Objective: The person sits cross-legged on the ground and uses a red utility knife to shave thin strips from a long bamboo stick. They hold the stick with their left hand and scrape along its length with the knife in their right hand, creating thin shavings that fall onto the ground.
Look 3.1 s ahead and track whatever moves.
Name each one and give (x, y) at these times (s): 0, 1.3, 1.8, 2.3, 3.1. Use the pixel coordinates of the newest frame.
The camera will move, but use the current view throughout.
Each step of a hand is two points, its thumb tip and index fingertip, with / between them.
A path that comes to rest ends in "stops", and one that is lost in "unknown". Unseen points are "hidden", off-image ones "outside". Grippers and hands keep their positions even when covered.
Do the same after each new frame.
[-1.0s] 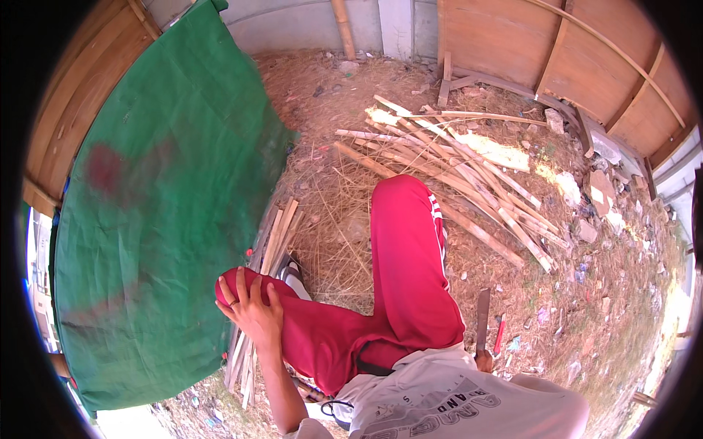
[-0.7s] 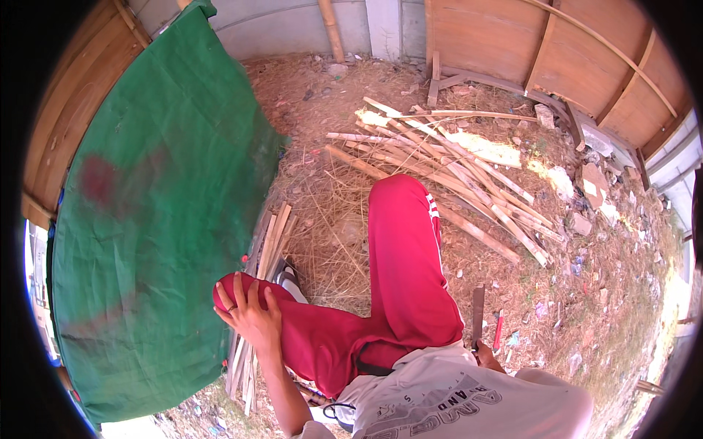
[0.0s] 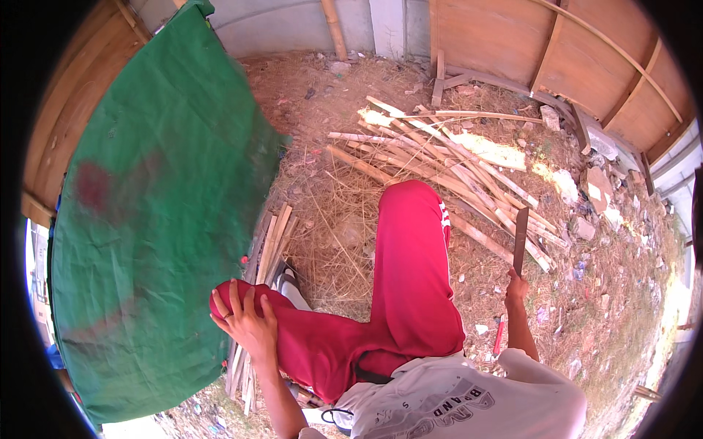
machete with dark blade: (520, 244) (532, 295) (529, 298) (531, 294) (543, 287)
right hand: (512, 267)/(509, 276) (520, 298)/(513, 303) (512, 296)/(507, 303) (514, 284)/(505, 288) (491, 243)/(495, 241)

